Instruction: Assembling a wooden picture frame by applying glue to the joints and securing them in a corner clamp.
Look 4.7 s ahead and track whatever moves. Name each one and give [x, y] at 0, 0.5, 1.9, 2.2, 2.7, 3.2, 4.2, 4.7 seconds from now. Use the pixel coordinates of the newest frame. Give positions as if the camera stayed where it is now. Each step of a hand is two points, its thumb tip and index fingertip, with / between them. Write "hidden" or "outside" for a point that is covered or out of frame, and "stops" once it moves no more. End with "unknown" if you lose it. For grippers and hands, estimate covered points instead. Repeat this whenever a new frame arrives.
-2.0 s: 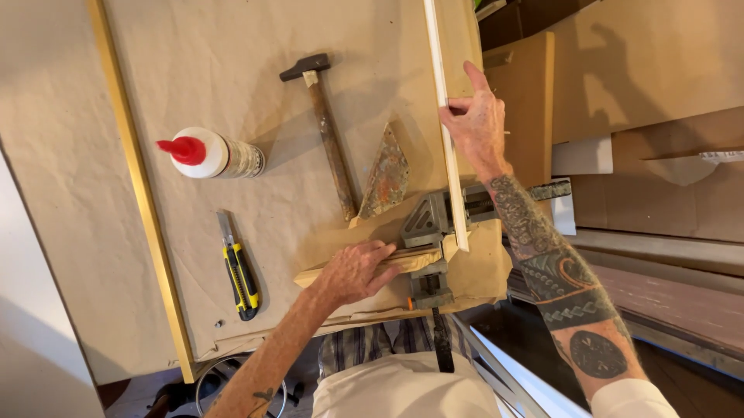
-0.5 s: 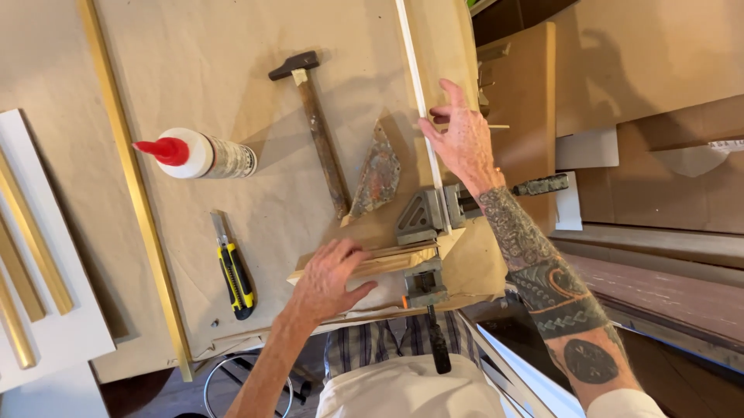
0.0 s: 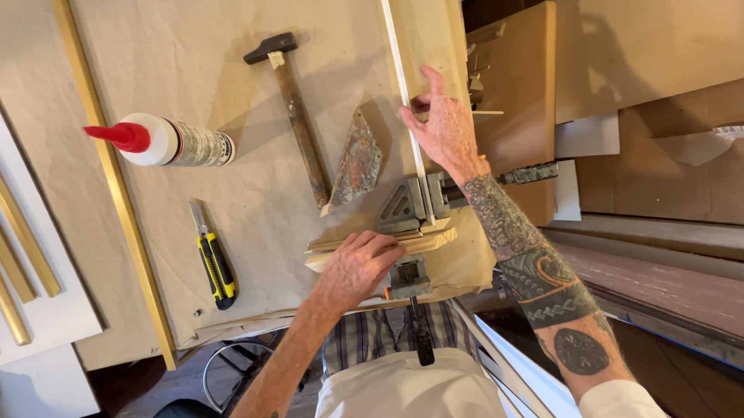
short frame strip: [349, 242] [349, 242] [349, 242] [349, 242] [349, 242] [349, 242] [371, 243] [359, 228]
paint-stained triangular block: [358, 166] [357, 161] [400, 198] [402, 201] stops
left hand: [392, 258]/[400, 252] [334, 187]/[329, 160] [382, 217]/[380, 188] [380, 219]/[380, 193] [382, 227]/[379, 200] [372, 270]/[382, 251] [337, 238]/[352, 228] [356, 256]/[353, 214]
right hand: [398, 107]/[421, 68] [403, 116]/[423, 77] [409, 121]/[421, 85] [409, 123]/[422, 87] [413, 126]/[422, 90] [474, 250]/[471, 235] [443, 332]/[442, 319] [418, 354]/[437, 326]

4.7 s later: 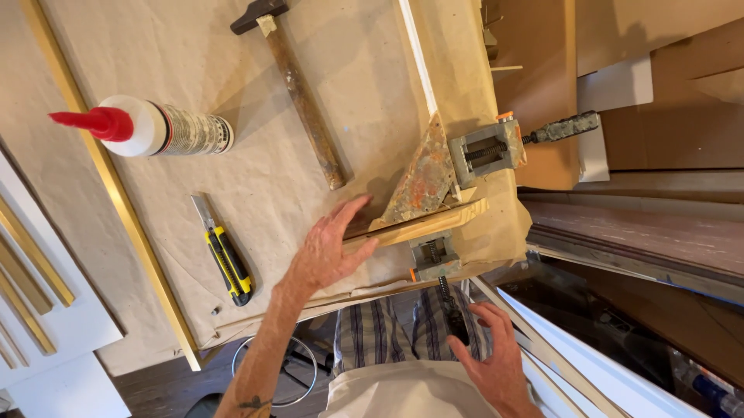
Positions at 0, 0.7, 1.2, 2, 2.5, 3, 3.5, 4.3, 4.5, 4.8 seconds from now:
paint-stained triangular block: [423, 179] [428, 171] [428, 167] [427, 169] [429, 168] [430, 169] [430, 166] [433, 158] stops
black clamp screw handle: [456, 322] [454, 322] [451, 322] [450, 322] [453, 319] [454, 322] [452, 300] [464, 314] stops
left hand: [377, 241]/[369, 195] [426, 234]/[433, 227] [428, 231]/[435, 226] [427, 232]/[434, 227] [429, 231]/[435, 227] [429, 231]/[436, 227] [428, 229]/[437, 224] [456, 226]/[462, 194] [458, 230]/[464, 181] [459, 225]/[462, 183]
right hand: [452, 338]/[468, 307] [443, 338]/[460, 322] [444, 344]/[461, 324] [460, 324]/[434, 325] [447, 332]/[458, 316] [462, 316]/[444, 332] [425, 298]/[446, 319] [485, 133]/[490, 127] [434, 69]/[439, 56] [424, 57]/[434, 39]

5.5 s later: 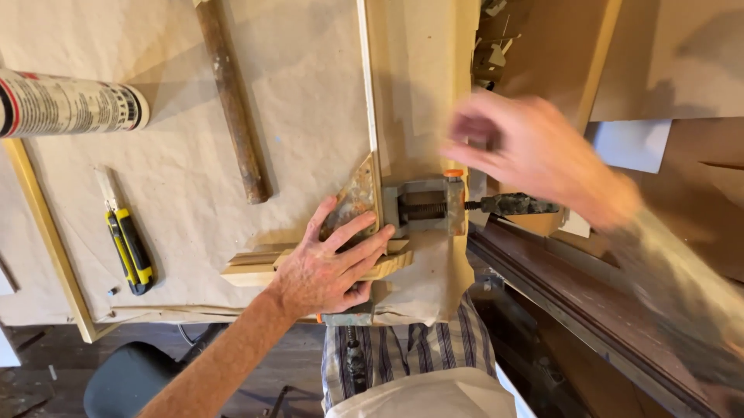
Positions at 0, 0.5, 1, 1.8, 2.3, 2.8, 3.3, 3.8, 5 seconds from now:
black clamp screw handle: [521, 204] [520, 201] [521, 202] [527, 200] [517, 200] [512, 201] [508, 201] [503, 206] [496, 202]
left hand: [372, 277]/[382, 246] [370, 278]/[374, 248] [370, 277]/[377, 245] [367, 275]/[378, 247] [364, 274]/[377, 244] [363, 272]/[377, 245] [371, 273]/[379, 252] [371, 273]/[371, 254] [367, 270]/[364, 252]
right hand: [445, 155]/[452, 132] [533, 214]/[532, 192] [520, 219]/[525, 193] [521, 196]/[520, 202] [497, 208]/[501, 190] [490, 210]/[511, 202] [492, 206]/[505, 200] [484, 213]/[500, 202] [479, 203]/[508, 203]

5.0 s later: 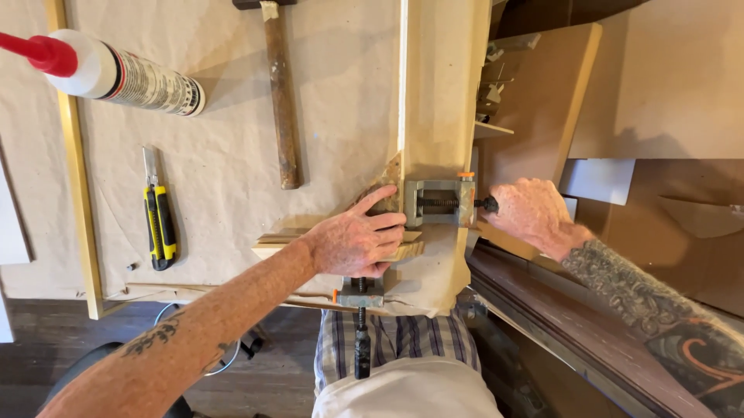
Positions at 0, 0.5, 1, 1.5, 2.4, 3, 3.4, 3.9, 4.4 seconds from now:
pale mitred wooden block: [339, 251] [339, 250] [355, 250] [355, 254] [359, 257] [346, 257] [329, 258] stops
short frame strip: [284, 238] [284, 238] hidden hidden hidden [332, 247] [325, 248] stops
paint-stained triangular block: [381, 195] [380, 193] [387, 189] [385, 193] [382, 194] [374, 214] stops
black clamp screw handle: [362, 354] [362, 354] [362, 344] [356, 333] [364, 338] hidden hidden hidden hidden
left hand: [390, 256]/[389, 239] [390, 259]/[386, 243] [387, 263]/[391, 241] [381, 262]/[391, 244] [386, 263]/[396, 246] [301, 245]/[312, 241] [298, 245]/[315, 238] [299, 245]/[315, 237] [292, 243]/[311, 235]
right hand: [484, 211]/[508, 213] [487, 229]/[500, 195] [341, 339]/[355, 361] [344, 332]/[344, 347] [345, 319]/[410, 299] [342, 272]/[402, 259] [347, 272]/[382, 260] stops

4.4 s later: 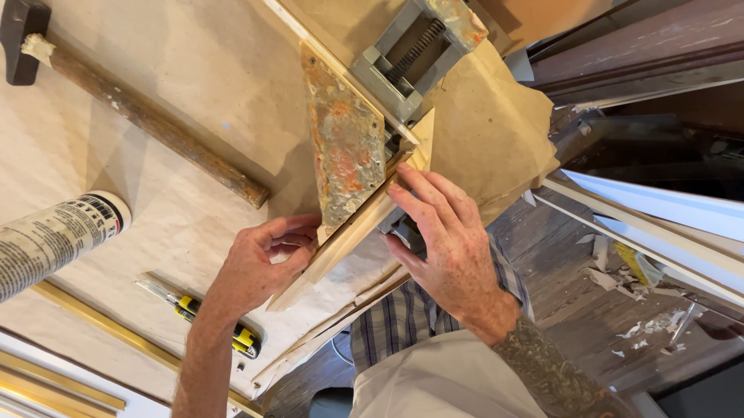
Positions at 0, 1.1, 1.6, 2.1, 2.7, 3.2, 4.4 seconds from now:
pale mitred wooden block: [346, 236] [349, 237] [353, 237] [350, 239] [360, 237] [356, 235] [393, 196]
short frame strip: [343, 226] [343, 225] [348, 225] [347, 226] [356, 224] [349, 224] [391, 176]
paint-stained triangular block: [345, 143] [345, 143] [345, 143] [345, 143] [345, 143] [345, 143] [328, 124]
left hand: [311, 247]/[323, 222] [312, 252]/[314, 225] [316, 253]/[322, 225] [319, 251]/[326, 228] [323, 251]/[331, 232] [321, 247]/[332, 227] [401, 192]/[417, 145]
right hand: [387, 227]/[393, 188] [389, 239]/[397, 194] [392, 230]/[395, 195] [391, 229]/[393, 192] [396, 226]/[395, 191] [389, 227]/[392, 189] [389, 215]/[397, 171]

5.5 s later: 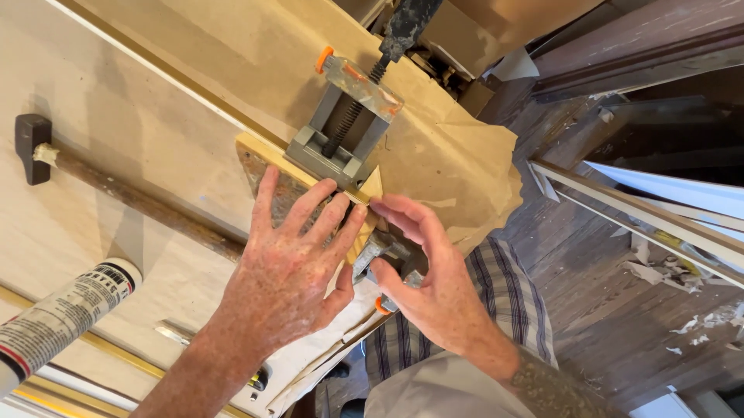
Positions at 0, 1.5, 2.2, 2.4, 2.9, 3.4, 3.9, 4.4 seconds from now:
pale mitred wooden block: [355, 246] [340, 258] [351, 247] [353, 246] [351, 245] [350, 241] [358, 239] [356, 235]
black clamp screw handle: hidden [477, 326] [477, 326] [477, 326] [468, 323] [465, 325] [458, 308] [456, 303]
right hand: [373, 264]/[384, 203] [310, 318]/[318, 300] [349, 394]/[349, 358] [450, 347]/[459, 310] [455, 333]/[453, 309] [458, 310]/[449, 337] [426, 315]/[456, 315] [434, 332]/[475, 333]

